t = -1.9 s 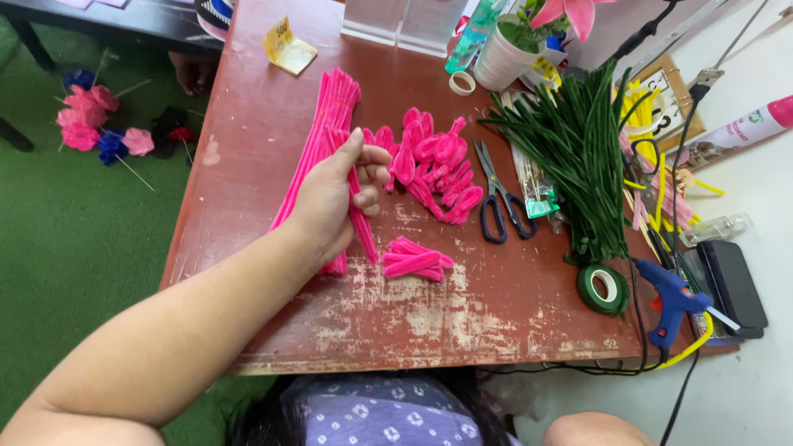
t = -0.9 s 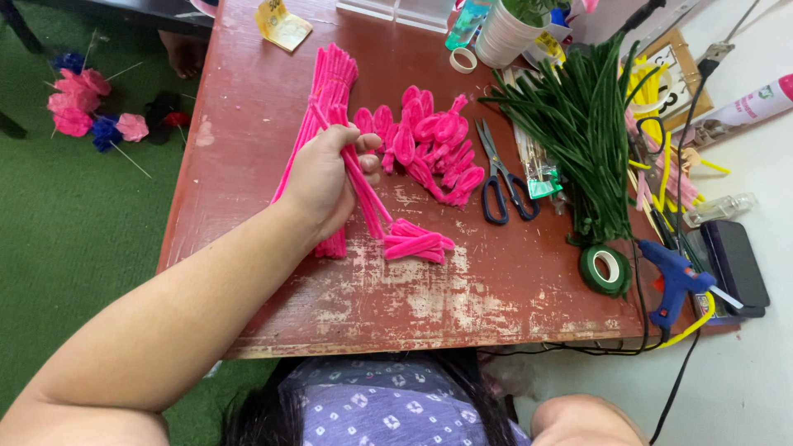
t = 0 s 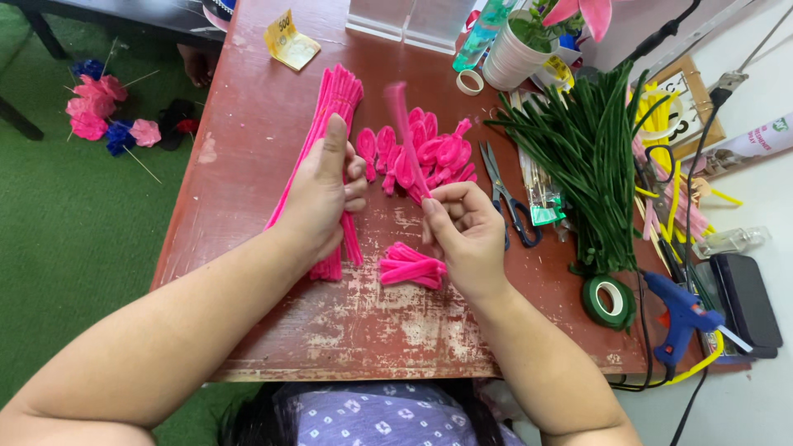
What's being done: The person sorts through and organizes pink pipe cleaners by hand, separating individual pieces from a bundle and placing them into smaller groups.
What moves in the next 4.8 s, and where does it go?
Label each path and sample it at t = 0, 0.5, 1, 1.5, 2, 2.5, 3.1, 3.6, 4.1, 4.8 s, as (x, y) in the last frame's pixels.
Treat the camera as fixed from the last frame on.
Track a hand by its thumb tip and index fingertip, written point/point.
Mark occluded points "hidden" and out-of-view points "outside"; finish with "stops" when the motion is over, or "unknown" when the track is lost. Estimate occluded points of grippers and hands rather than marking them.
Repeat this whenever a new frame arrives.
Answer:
small bunch of short pink pipe cleaners: (343, 204) (326, 182) (325, 178) (332, 174) (360, 179) (372, 190) (364, 232) (367, 243) (370, 254) (355, 170)
short pink pipe cleaner: (410, 149) (381, 164) (386, 164) (378, 209) (395, 226) (399, 229) (436, 225) (490, 214) (459, 224) (510, 198)
left hand: (335, 117)/(352, 153) (350, 115)/(361, 112) (349, 116)/(356, 112) (377, 137)/(377, 133) (417, 198)/(416, 179) (418, 200)/(419, 201) (421, 235)/(422, 236) (423, 187)/(433, 228) (422, 189)/(421, 228) (401, 186)/(398, 180)
right hand: (427, 200)/(426, 198) (412, 211)/(411, 203) (411, 212)/(420, 190) (413, 227)/(421, 216) (424, 196)/(426, 189) (424, 205)/(423, 203) (465, 206)/(460, 204) (476, 185)/(473, 182) (413, 217)/(415, 215) (477, 184)/(472, 178)

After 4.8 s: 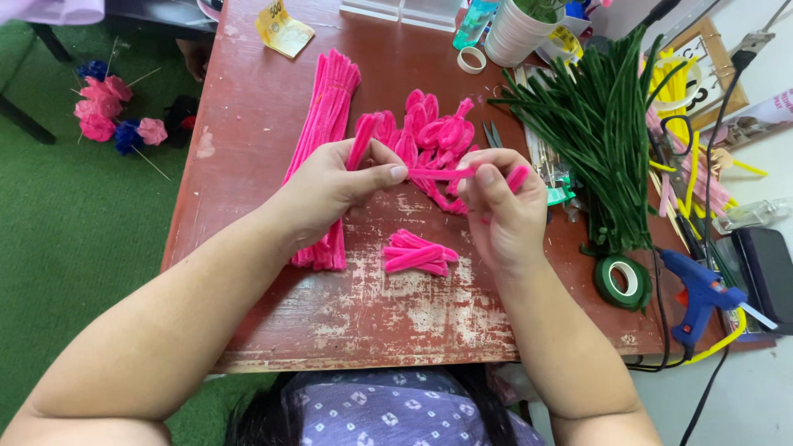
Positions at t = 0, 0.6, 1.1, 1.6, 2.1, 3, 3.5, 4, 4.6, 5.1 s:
small bunch of short pink pipe cleaners: (354, 159) (318, 147) (367, 173) (379, 182) (387, 208) (397, 215) (421, 153) hidden hidden hidden
short pink pipe cleaner: (515, 181) (462, 251) (475, 204) (472, 207) (482, 212) (468, 202) (517, 191) (520, 197) (489, 204) (492, 203)
short pink pipe cleaner: (436, 175) (386, 178) (405, 221) (412, 229) (427, 232) (452, 207) (517, 191) (520, 197) hidden hidden
short pink pipe cleaner: hidden hidden hidden hidden hidden hidden hidden (447, 130) (430, 207) (416, 181)
short pink pipe cleaner: hidden hidden hidden hidden hidden hidden hidden (365, 62) (391, 95) (412, 122)
left hand: (402, 173)/(398, 167) (359, 113)/(364, 101) (419, 199)/(414, 183) (425, 208)/(422, 196) (427, 240)/(435, 231) (441, 215)/(441, 246) (401, 159)/(415, 167) (357, 118)/(376, 108) (440, 238)/(435, 256) (411, 181)/(423, 185)
right hand: (480, 167)/(475, 161) (403, 241)/(409, 234) (425, 191)/(424, 190) (430, 196)/(428, 198) (453, 203)/(444, 208) (437, 197)/(439, 175) (516, 146)/(516, 147) (523, 147)/(525, 157) (468, 179)/(471, 178) (489, 167)/(490, 177)

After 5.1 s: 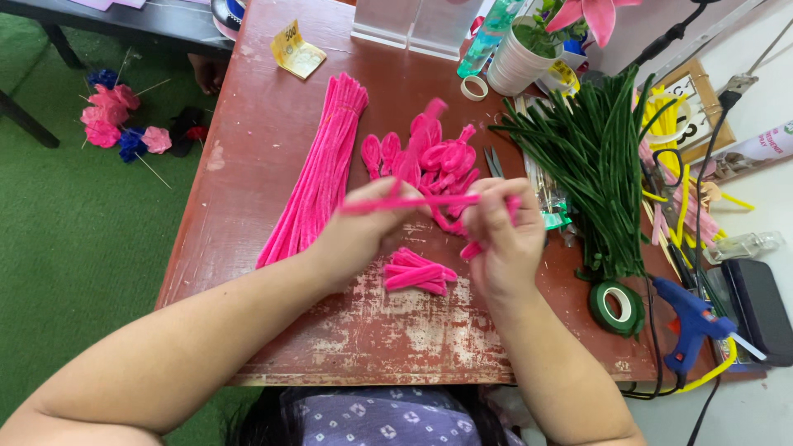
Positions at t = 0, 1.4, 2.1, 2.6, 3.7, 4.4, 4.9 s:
short pink pipe cleaner: (492, 227) (474, 235) (473, 225) (469, 231) hidden hidden hidden
short pink pipe cleaner: (419, 202) (396, 223) (422, 241) (418, 245) (456, 238) (505, 222) hidden
short pink pipe cleaner: (418, 146) (374, 122) (440, 194) (452, 198) (461, 229) (453, 208) (447, 186)
left hand: (414, 202)/(425, 206) (379, 156)/(381, 160) (421, 226)/(417, 221) (432, 219)/(438, 226) (440, 244)/(436, 265) (441, 227)/(445, 245) (395, 163)/(404, 156)
right hand: (490, 192)/(490, 201) (452, 209)/(448, 210) (436, 212)/(438, 205) (435, 220)/(434, 217) (497, 199)/(483, 207) (538, 200)/(512, 184) (501, 192)/(496, 185)

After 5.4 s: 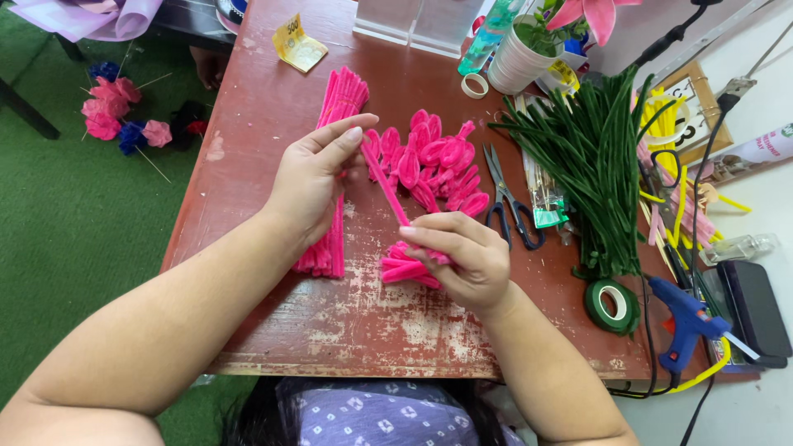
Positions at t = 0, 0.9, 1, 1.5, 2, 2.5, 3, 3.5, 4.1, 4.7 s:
large bundle of long pink pipe cleaners: (325, 167) (325, 167) (325, 167) (325, 167) (325, 167) (325, 167) (325, 167) (325, 167) (325, 167) (326, 106)
short pink pipe cleaner: (385, 186) (408, 230) (408, 230) (417, 230) (440, 231) (479, 220) hidden hidden hidden hidden
left hand: (361, 131)/(371, 118) (426, 207)/(428, 170) (427, 208)/(427, 171) (430, 205)/(440, 205) (430, 244)/(440, 238) (426, 203)/(426, 180) (325, 101)/(322, 87) (331, 110)/(326, 90) (357, 177)/(303, 113) (361, 124)/(325, 66)
right hand: (407, 247)/(404, 234) (423, 206)/(435, 196) (424, 206)/(435, 196) (437, 208)/(437, 207) (466, 205)/(458, 210) (469, 198)/(465, 195) (430, 326)/(408, 262) (494, 384)/(448, 348) (418, 317)/(413, 248) (365, 210)/(371, 199)

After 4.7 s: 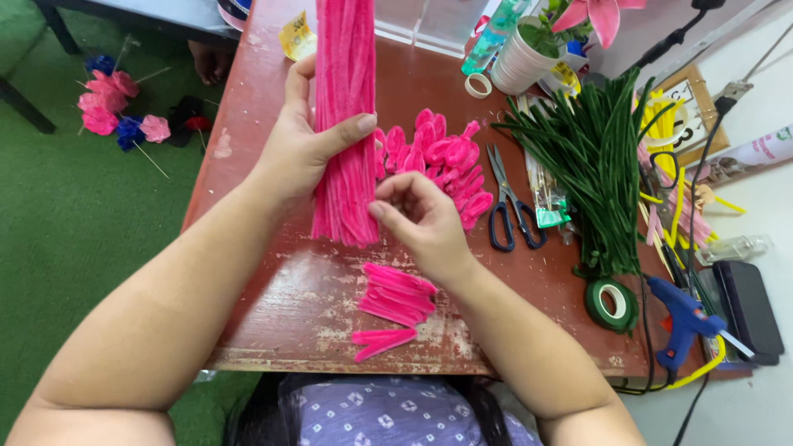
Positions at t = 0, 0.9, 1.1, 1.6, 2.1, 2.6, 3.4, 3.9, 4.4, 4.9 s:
large bundle of long pink pipe cleaners: (346, 105) (338, 120) (334, 122) (341, 122) (342, 118) (347, 123) (347, 123) (349, 125) stops
left hand: (370, 122)/(334, 64) (363, 126)/(336, 89) (358, 127)/(332, 92) (364, 130)/(337, 95) (366, 134)/(334, 93) (375, 142)/(343, 95) (378, 138)/(344, 94) (379, 136)/(353, 95) (352, 116)/(355, 99) (348, 116)/(351, 97)
right hand: (373, 207)/(378, 196) (404, 195)/(401, 190) (397, 198)/(393, 206) (400, 198)/(398, 196) (396, 199)/(392, 194) (382, 209)/(388, 204) (402, 197)/(396, 197) (394, 204)/(389, 203) (373, 230)/(379, 222) (387, 211)/(376, 210)

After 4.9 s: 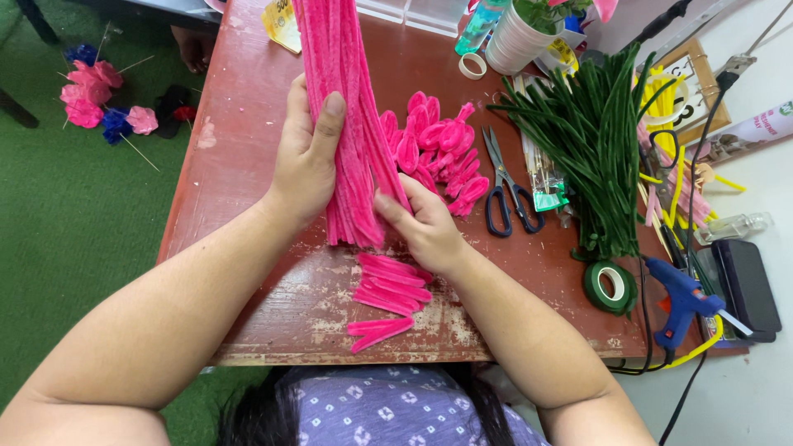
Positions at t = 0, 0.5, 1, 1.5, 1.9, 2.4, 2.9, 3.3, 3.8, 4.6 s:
large bundle of long pink pipe cleaners: (339, 109) (337, 118) (329, 116) (310, 102) (241, 83) (267, 89) (300, 126) stops
small bunch of long pink pipe cleaners: (377, 139) (373, 131) (373, 124) (344, 115) (312, 111) (403, 87) (334, 111) (310, 114) (283, 126) (274, 120)
left hand: (334, 98)/(337, 78) (344, 106)/(347, 84) (342, 105)/(341, 87) (316, 94)/(317, 83) (221, 40)/(229, 42) (282, 84)/(244, 49) (352, 104)/(386, 89) (309, 77)/(325, 67) (266, 72)/(290, 66) (257, 57)/(285, 65)
right hand: (379, 198)/(368, 197) (371, 205)/(372, 193) (404, 189)/(390, 180) (383, 199)/(372, 207) (387, 199)/(378, 209) (417, 179)/(404, 184) (395, 197)/(381, 210) (384, 193)/(375, 185) (389, 206)/(380, 196) (374, 246)/(359, 230)

